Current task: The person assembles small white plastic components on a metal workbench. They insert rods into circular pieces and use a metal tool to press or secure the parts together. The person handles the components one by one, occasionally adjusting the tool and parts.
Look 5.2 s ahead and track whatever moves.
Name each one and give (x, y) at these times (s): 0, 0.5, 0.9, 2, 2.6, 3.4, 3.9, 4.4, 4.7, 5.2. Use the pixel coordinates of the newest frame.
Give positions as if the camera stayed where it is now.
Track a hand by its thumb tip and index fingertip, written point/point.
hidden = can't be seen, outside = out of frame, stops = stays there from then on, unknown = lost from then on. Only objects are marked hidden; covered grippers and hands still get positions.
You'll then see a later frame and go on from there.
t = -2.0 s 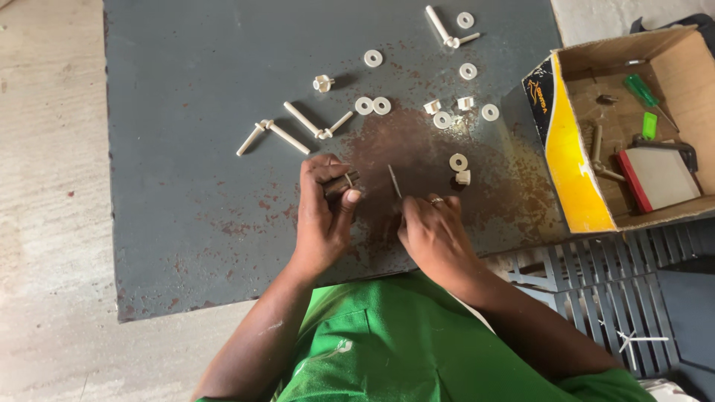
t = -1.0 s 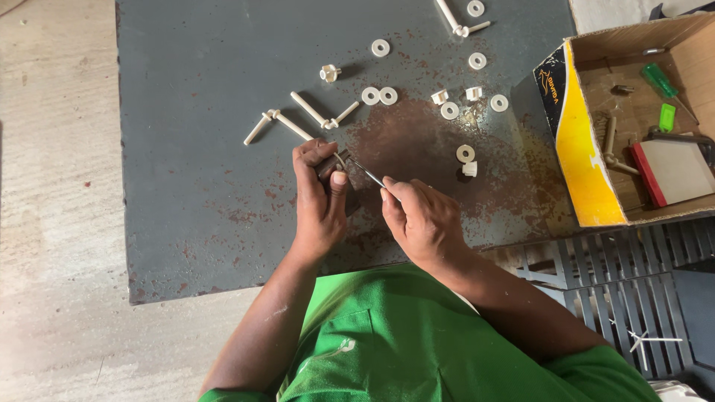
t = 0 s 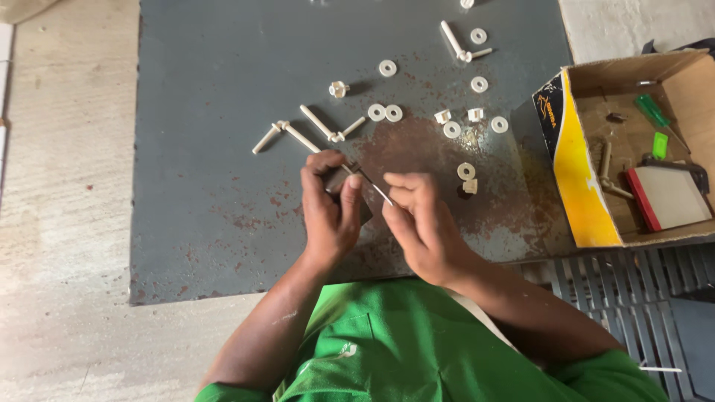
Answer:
flat metal jig with pin: (344, 184) (324, 183) (323, 187) (356, 179) (391, 212) (365, 186) (381, 187) (383, 184) (390, 202) (395, 195)
L-shaped metal hex key: (379, 191) (371, 200) (370, 210) (411, 165) (408, 115) (396, 203) (415, 192) (413, 199) (427, 106) (425, 95)
left hand: (355, 175)/(337, 161) (332, 162)/(312, 152) (333, 168)/(313, 159) (374, 166)/(361, 161) (393, 157)/(386, 165) (359, 119)/(358, 135) (383, 120)/(376, 136) (386, 116)/(387, 129) (408, 133)/(397, 148) (413, 126)/(404, 138)
right hand: (387, 215)/(393, 199) (387, 229)/(382, 220) (386, 250)/(371, 254) (444, 177)/(452, 181) (440, 85)/(442, 93) (434, 234)/(434, 234) (455, 227)/(451, 226) (442, 229)/(438, 227) (461, 72)/(462, 76) (457, 67)/(464, 72)

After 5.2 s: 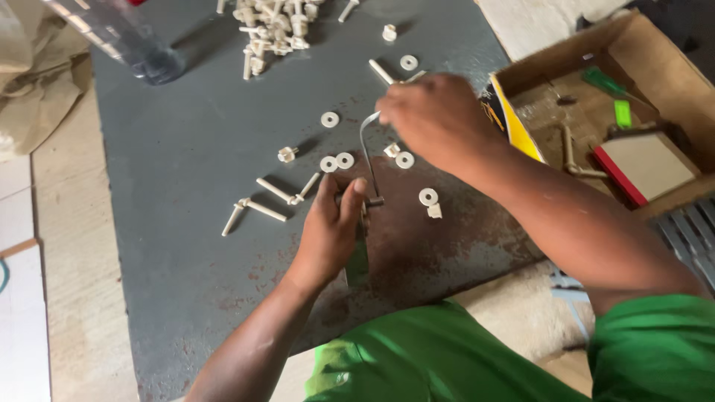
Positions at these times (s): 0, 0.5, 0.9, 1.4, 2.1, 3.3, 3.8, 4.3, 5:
flat metal jig with pin: (359, 249) (360, 257) (350, 252) (340, 253) (358, 262) hidden hidden hidden (337, 251)
L-shaped metal hex key: (365, 151) (373, 171) (386, 218) (378, 214) (376, 163) hidden hidden hidden (410, 182)
left hand: (360, 183)/(358, 192) (366, 196)/(366, 201) (347, 184)/(359, 193) (328, 189)/(348, 198) (359, 194)/(366, 206) (341, 189)/(342, 184) (313, 211)/(312, 205) (323, 225)/(319, 212) (333, 223)/(323, 208)
right hand: (387, 121)/(396, 123) (409, 145)/(397, 145) (410, 217)/(409, 223) (402, 213)/(421, 214) (401, 136)/(399, 138) unknown

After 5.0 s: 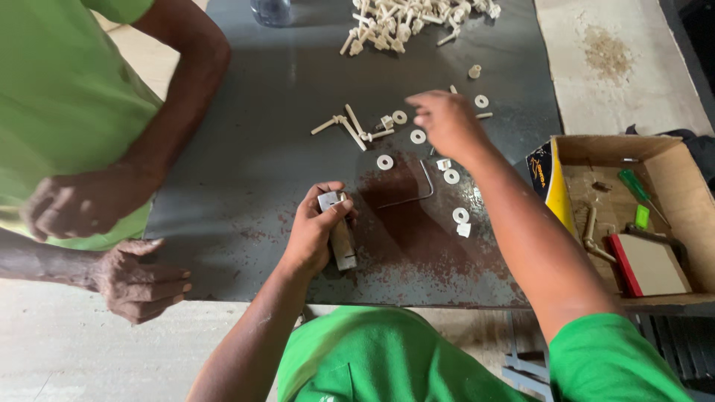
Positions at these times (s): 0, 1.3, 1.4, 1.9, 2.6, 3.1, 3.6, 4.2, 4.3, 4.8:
flat metal jig with pin: (338, 231) (339, 238) (340, 238) (344, 226) (334, 218) (327, 213) (340, 220) stops
white plastic nut: (387, 122) (387, 122) (387, 122) (387, 122) (387, 122) (387, 122) (387, 122) (394, 120) (396, 120) (362, 188)
white plastic nut: hidden (348, 207) (351, 206) (361, 192) (347, 184) (337, 177) (371, 182) (404, 165) (410, 162) (435, 149)
left hand: (346, 204)/(340, 187) (347, 209)/(343, 194) (348, 205)/(345, 194) (355, 192)/(352, 184) (341, 169)/(347, 163) (330, 180)/(333, 173) (344, 194)/(343, 179) (340, 188)/(344, 179) (336, 186)/(342, 178) (333, 187)/(340, 181)
right hand: (418, 120)/(409, 103) (569, 187)/(567, 184) (547, 188)/(542, 176) (411, 132)/outside outside (337, 168)/(323, 139) (378, 179)/(380, 169) (393, 128)/(385, 117) (395, 125)/(392, 114) (363, 194)/(361, 183)

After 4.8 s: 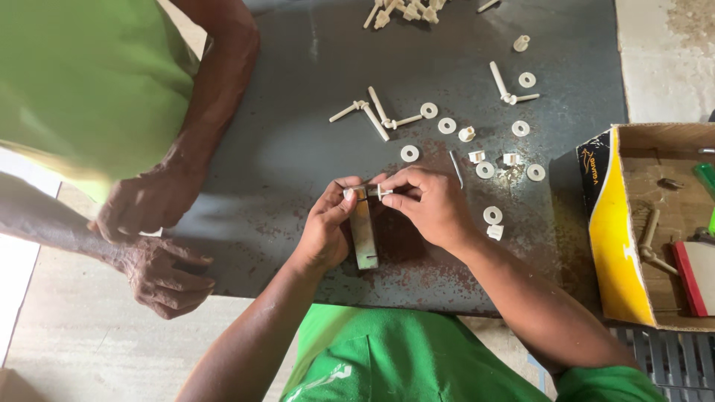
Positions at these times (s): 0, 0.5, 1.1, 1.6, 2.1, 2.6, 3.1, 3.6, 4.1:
flat metal jig with pin: (362, 228) (360, 227) (367, 227) (366, 236) (365, 232) (375, 230) (385, 216) stops
L-shaped metal hex key: (457, 173) (457, 173) (457, 173) (457, 173) (444, 203) (433, 203) (449, 236) (445, 234) (440, 240)
white plastic nut: (383, 192) (400, 183) (377, 194) (379, 200) hidden hidden hidden hidden hidden
left hand: (351, 189)/(359, 180) (347, 189)/(355, 180) (353, 191)/(361, 180) (363, 193)/(368, 182) (370, 197)/(369, 185) (377, 202)/(375, 184) (396, 223)/(390, 198) stops
right hand: (385, 196)/(383, 184) (405, 189)/(396, 172) (385, 199)/(384, 186) (379, 212)/(377, 185) (456, 207)/(449, 193) (447, 212)/(443, 205) (437, 249)/(459, 268) (434, 246)/(459, 273) (432, 246)/(457, 273)

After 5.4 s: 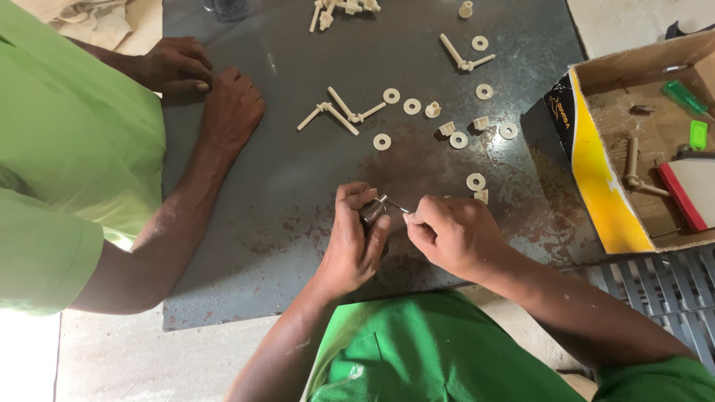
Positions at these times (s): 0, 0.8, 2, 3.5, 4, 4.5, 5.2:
flat metal jig with pin: (372, 212) (366, 196) (396, 220) (413, 231) (424, 210) (381, 182) (389, 190)
L-shaped metal hex key: (400, 209) (408, 213) (396, 162) hidden (436, 154) (421, 195) (438, 169)
left hand: (382, 219)/(369, 192) (385, 188)/(368, 181) (425, 219)/(406, 204) (432, 184)/(419, 176) (446, 209)/(429, 189) (371, 144)/(371, 143) (381, 127)/(377, 138)
right hand: (409, 220)/(423, 219) (420, 232)/(421, 247) (399, 126)/(407, 128) (420, 156)/(420, 159) (441, 119)/(451, 120) (440, 224)/(445, 229) (455, 205)/(461, 213)

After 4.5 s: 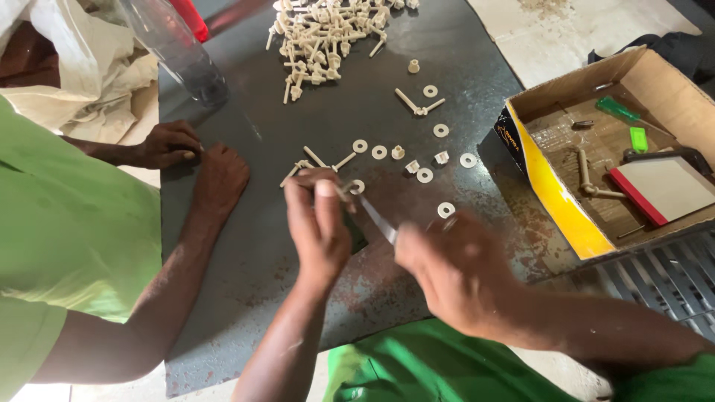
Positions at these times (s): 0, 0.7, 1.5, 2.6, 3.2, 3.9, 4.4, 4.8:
flat metal jig with pin: (350, 218) (362, 225) (368, 252) (358, 258) (364, 265) (353, 247) (353, 252) (360, 262)
L-shaped metal hex key: (381, 223) (397, 199) (381, 227) (367, 177) (380, 178) (389, 245) (391, 238) (382, 181)
left hand: (335, 186)/(336, 185) (345, 171)/(345, 180) (353, 198)/(353, 205) (347, 198)/(343, 210) (360, 204)/(358, 214) (345, 191)/(350, 204) (347, 194)/(350, 207) (354, 202)/(358, 215)
right hand: (405, 248)/(410, 252) (418, 230)/(426, 237) (390, 241)/(388, 242) (382, 169)/(392, 169) (402, 169)/(406, 170) (421, 264)/(423, 264) (420, 252)/(414, 249) (402, 160)/(400, 157)

